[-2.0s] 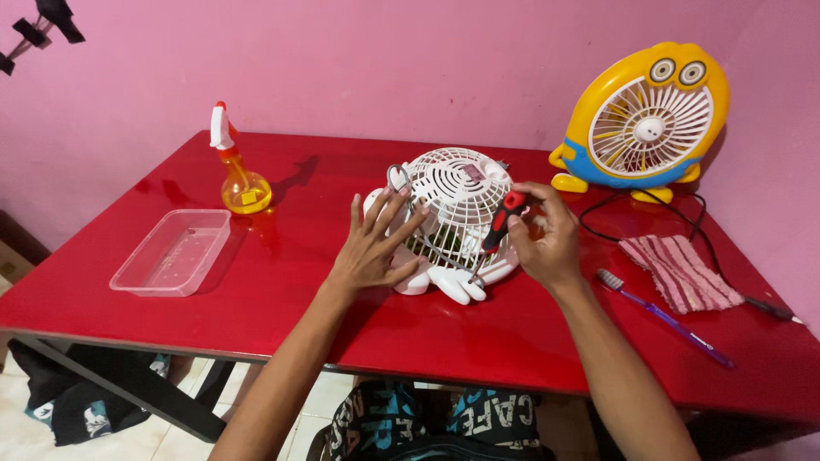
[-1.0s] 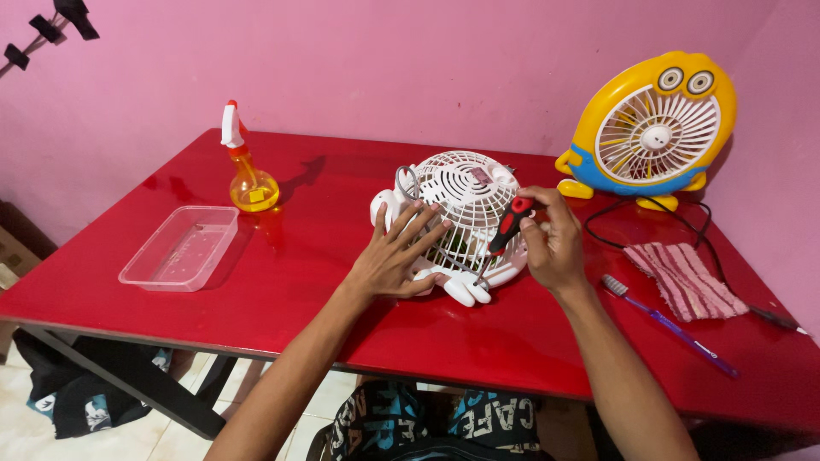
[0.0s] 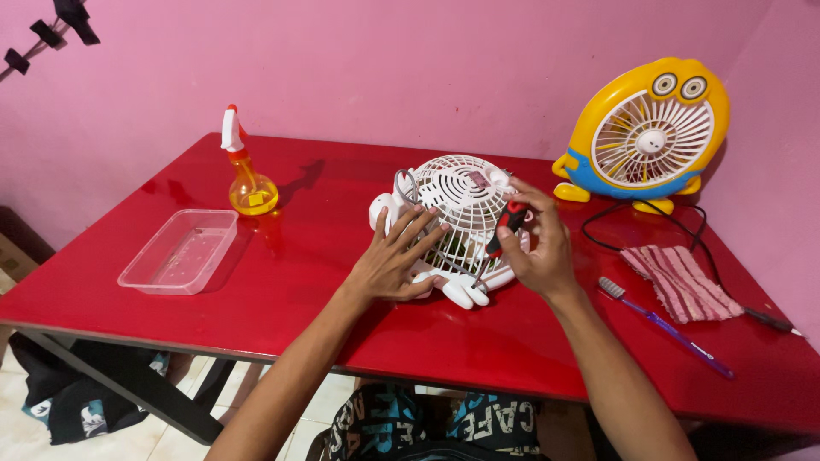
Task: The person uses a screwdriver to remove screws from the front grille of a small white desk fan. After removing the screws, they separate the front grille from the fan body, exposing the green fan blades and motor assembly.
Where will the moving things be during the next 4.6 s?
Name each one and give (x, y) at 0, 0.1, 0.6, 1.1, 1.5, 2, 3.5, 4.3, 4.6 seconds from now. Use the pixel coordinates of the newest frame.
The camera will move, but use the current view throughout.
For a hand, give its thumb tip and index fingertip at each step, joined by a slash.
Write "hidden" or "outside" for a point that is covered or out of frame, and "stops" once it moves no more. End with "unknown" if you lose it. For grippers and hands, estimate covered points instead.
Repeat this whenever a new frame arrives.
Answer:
red and black screwdriver: (501, 236) (501, 235) (501, 230) (499, 232) (501, 229) (560, 202) (551, 212) stops
right hand: (502, 228)/(517, 197) (496, 226)/(518, 198) (504, 223)/(520, 192) (498, 224)/(522, 194) (507, 221)/(524, 189) (562, 191)/(596, 166) (547, 190)/(576, 178) stops

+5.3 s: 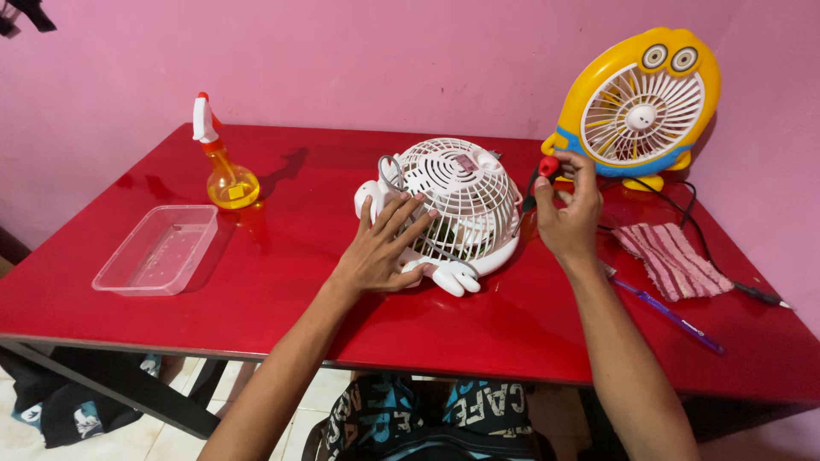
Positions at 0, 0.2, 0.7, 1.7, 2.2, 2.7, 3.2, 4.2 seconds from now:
red and black screwdriver: (534, 192) (536, 191) (540, 194) (537, 188) (539, 189) (538, 190) (541, 191) (550, 186)
left hand: (428, 269)/(431, 213) (427, 270)/(431, 213) (427, 269)/(431, 214) (422, 271)/(428, 214) (422, 272)/(428, 215) (423, 272)/(428, 215) (424, 271)/(427, 214) (396, 258)/(378, 185)

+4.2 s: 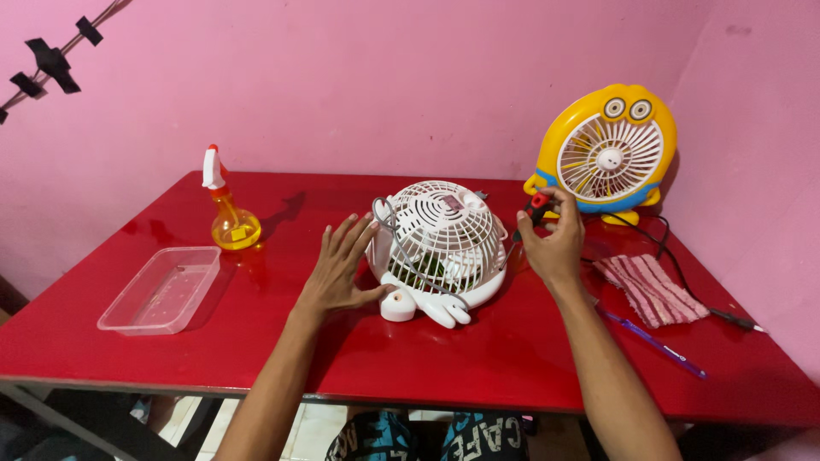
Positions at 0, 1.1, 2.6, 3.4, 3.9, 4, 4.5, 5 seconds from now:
red and black screwdriver: (529, 220) (482, 257) (455, 267) (452, 268) (456, 266) (455, 264) (457, 265) (463, 260)
left hand: (391, 292)/(373, 224) (421, 313)/(405, 242) (421, 314)/(405, 241) (419, 326)/(401, 241) (421, 326)/(402, 240) (423, 325)/(403, 240) stops
right hand: (520, 215)/(542, 192) (488, 244)/(516, 217) (454, 266)/(476, 236) (462, 271)/(472, 238) (450, 272)/(472, 233) (445, 268)/(469, 232) (449, 264)/(471, 233) (454, 256)/(474, 229)

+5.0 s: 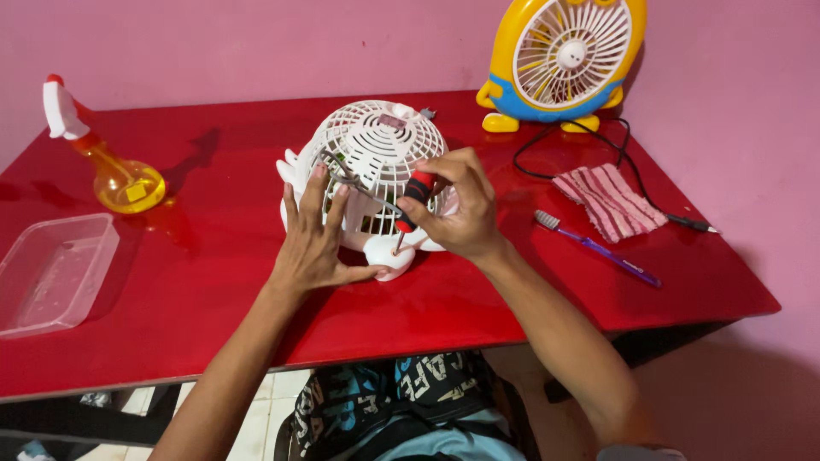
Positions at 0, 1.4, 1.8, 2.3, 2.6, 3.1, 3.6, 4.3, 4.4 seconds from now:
red and black screwdriver: (413, 205) (409, 214) (410, 216) (410, 216) (409, 216) (408, 219) (407, 216) (475, 162) (504, 148)
right hand: (401, 201)/(424, 166) (402, 208)/(436, 171) (409, 210)/(436, 173) (404, 203)/(433, 169) (411, 208)/(426, 172) (397, 212)/(421, 174) (399, 211)/(413, 171) (496, 146)/(517, 114) (525, 127)/(547, 99)

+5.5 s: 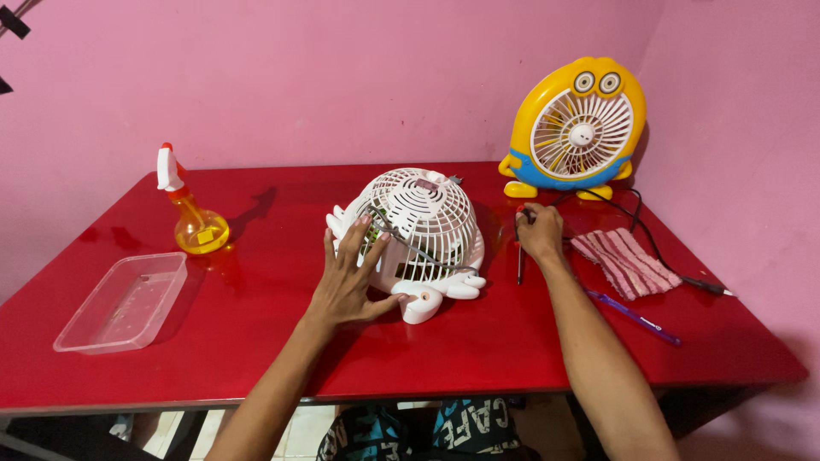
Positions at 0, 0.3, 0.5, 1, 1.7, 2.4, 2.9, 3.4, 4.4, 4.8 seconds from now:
small white desk fan: (411, 236) (411, 238) (412, 235) (411, 236) (405, 235) (416, 224) (439, 198) (420, 197) (387, 204) (380, 207)
white fan front grille: hidden hidden hidden hidden hidden hidden hidden (476, 186) (430, 197) (423, 200)
left hand: (406, 300)/(385, 235) (405, 291)/(386, 231) (418, 274)/(404, 215) (476, 239)/(446, 175) (458, 239)/(420, 181) (464, 233)/(429, 172) (457, 236)/(420, 167) (411, 248)/(370, 177) (390, 260)/(331, 190) (382, 262)/(319, 189)
right hand: (517, 212)/(526, 202) (514, 220)/(523, 211) (513, 221)/(520, 215) (510, 228)/(520, 216) (474, 210)/(478, 208) (482, 196)/(475, 188) (503, 195)/(501, 168) (465, 217)/(486, 171) (433, 254)/(444, 202) (440, 248)/(448, 217)

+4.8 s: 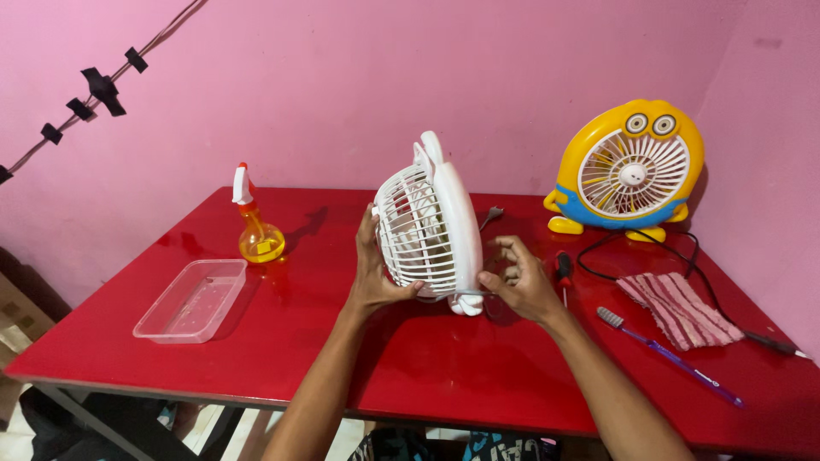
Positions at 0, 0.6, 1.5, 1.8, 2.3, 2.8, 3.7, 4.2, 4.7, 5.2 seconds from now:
left hand: (425, 285)/(372, 212) (422, 287)/(375, 214) (459, 279)/(438, 226) (456, 277)/(441, 231) (455, 275)/(441, 234) (455, 278)/(441, 236) (473, 295)/(472, 252) (472, 299)/(471, 255) (489, 308)/(471, 251) (476, 304)/(465, 252)
right hand: (482, 276)/(492, 246) (480, 305)/(490, 297) (470, 289)/(483, 234) (465, 287)/(476, 236) (469, 283)/(469, 243) (471, 284)/(470, 248) (470, 285)/(468, 252) (481, 280)/(475, 247) (487, 279)/(481, 246) (498, 274)/(494, 240)

